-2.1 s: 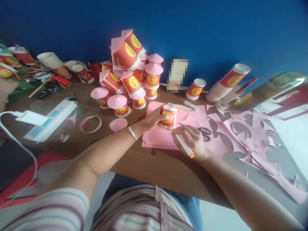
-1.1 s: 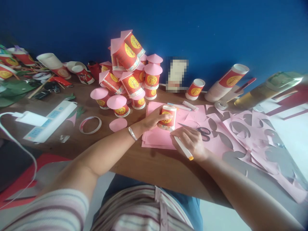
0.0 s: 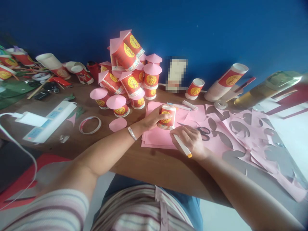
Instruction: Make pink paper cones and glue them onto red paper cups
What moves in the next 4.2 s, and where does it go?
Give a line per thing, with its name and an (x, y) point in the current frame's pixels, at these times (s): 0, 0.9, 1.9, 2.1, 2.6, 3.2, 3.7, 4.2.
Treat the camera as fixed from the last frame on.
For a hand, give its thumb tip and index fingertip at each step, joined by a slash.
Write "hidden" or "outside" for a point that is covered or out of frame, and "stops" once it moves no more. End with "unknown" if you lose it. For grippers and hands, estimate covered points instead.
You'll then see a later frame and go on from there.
white marker with orange end: (182, 145) (180, 151) (179, 152) (179, 152) (178, 151) (184, 146) stops
left hand: (173, 116)/(174, 111) (168, 111)/(172, 107) (169, 111)/(173, 107) (169, 111)/(173, 107) (172, 114)/(174, 111) (171, 112)/(175, 111) (173, 114)/(175, 112) (173, 115)/(173, 114)
right hand: (174, 133)/(172, 136) (171, 139)/(168, 142) (169, 140)/(167, 143) (169, 140)/(167, 142) (169, 139)/(167, 142) (174, 135)/(172, 136) stops

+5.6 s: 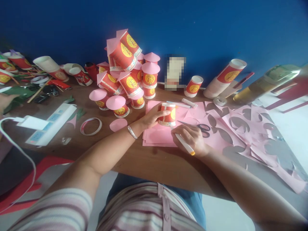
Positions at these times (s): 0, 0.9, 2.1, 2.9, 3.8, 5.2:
right hand: (175, 133)/(173, 135) (175, 133)/(172, 134) (171, 137)/(169, 140) (173, 135)/(171, 138) (174, 133)/(172, 134) (175, 131)/(173, 134)

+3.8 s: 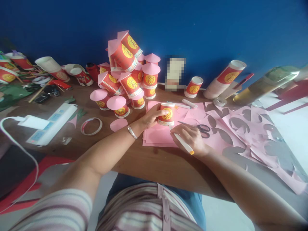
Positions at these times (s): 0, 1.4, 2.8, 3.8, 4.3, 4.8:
right hand: (174, 133)/(172, 134) (175, 132)/(173, 134) (171, 139)/(168, 141) (174, 133)/(172, 136) stops

